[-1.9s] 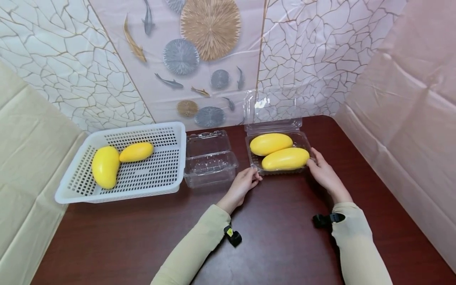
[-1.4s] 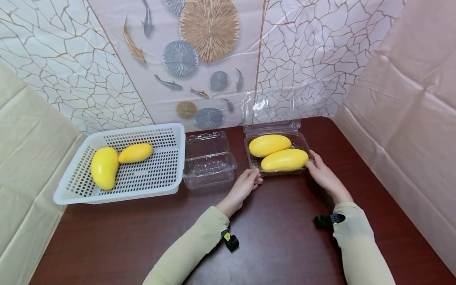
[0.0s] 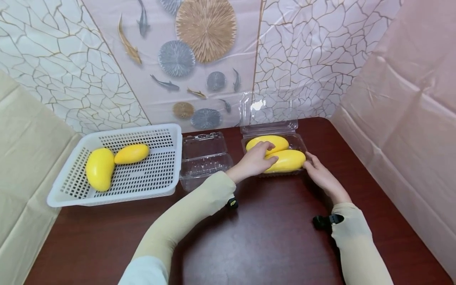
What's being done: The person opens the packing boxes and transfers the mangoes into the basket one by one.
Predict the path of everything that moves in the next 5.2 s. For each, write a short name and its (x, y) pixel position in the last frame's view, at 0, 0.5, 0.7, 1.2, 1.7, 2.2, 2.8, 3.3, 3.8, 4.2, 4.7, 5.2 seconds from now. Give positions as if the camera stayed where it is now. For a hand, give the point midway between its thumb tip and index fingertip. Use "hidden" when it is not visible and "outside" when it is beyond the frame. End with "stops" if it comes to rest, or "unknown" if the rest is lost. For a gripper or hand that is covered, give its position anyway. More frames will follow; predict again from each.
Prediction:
large yellow mango: (284, 161) (286, 159) (287, 159) (287, 158) (288, 157) (289, 154) (290, 151) (287, 145) (275, 144) (264, 136) (245, 123) (208, 106)
left hand: (280, 152) (287, 159) (288, 158) (287, 161) (289, 160) (289, 157) (288, 154) (286, 149) (275, 146) (263, 140) (246, 128) (211, 111)

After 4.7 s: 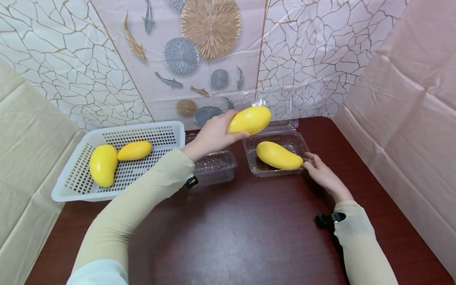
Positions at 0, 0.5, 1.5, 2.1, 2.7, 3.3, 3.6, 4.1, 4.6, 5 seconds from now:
large yellow mango: (249, 121) (212, 104) (167, 117) (163, 132) (163, 137) (163, 139) (162, 142) (162, 144) stops
left hand: (249, 125) (214, 109) (169, 121) (165, 134) (164, 139) (161, 139) (161, 142) (163, 144) stops

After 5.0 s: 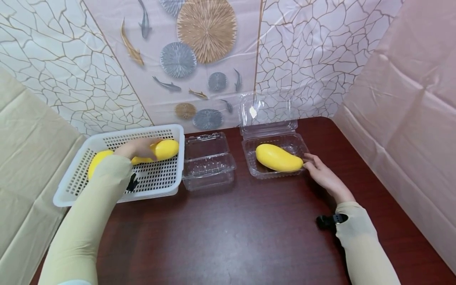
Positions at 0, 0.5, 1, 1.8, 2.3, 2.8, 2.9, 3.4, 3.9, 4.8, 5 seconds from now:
large yellow mango: (162, 150) (160, 152) (159, 155) (161, 157) (163, 158) (168, 159) stops
left hand: (165, 149) (165, 150) (163, 152) (169, 149) (176, 147) (177, 146) (177, 146) (177, 145) (177, 143) (217, 124) (233, 128)

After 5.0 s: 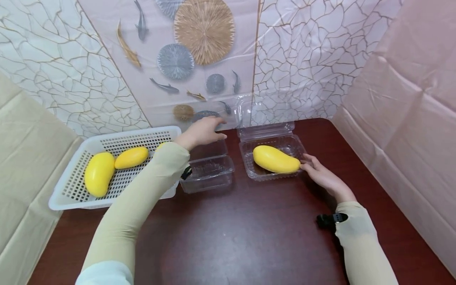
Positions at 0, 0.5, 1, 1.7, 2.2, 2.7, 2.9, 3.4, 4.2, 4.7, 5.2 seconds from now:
left hand: (231, 129) (259, 136) (268, 144) (272, 153) (273, 155) (273, 156) (273, 156) (272, 156) (273, 163) stops

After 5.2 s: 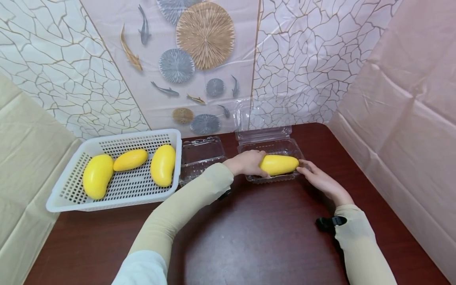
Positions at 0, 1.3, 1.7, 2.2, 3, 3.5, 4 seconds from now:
large yellow mango: (275, 165) (265, 156) (263, 149) (257, 144) (235, 138) (217, 136) (200, 133)
left hand: (272, 166) (264, 156) (261, 151) (257, 146) (236, 140) (219, 136) (200, 134)

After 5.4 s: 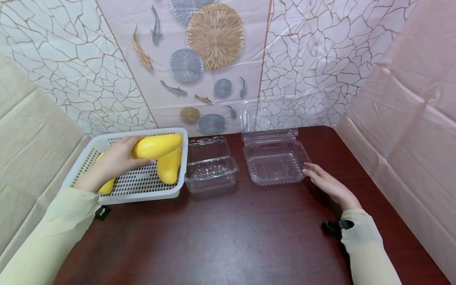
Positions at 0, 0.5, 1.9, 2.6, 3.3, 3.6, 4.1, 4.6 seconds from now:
large yellow mango: (156, 146) (152, 155) (136, 170) (136, 172) stops
left hand: (157, 149) (151, 157) (135, 172) (135, 176) (136, 175) (136, 174) (137, 173) (142, 172)

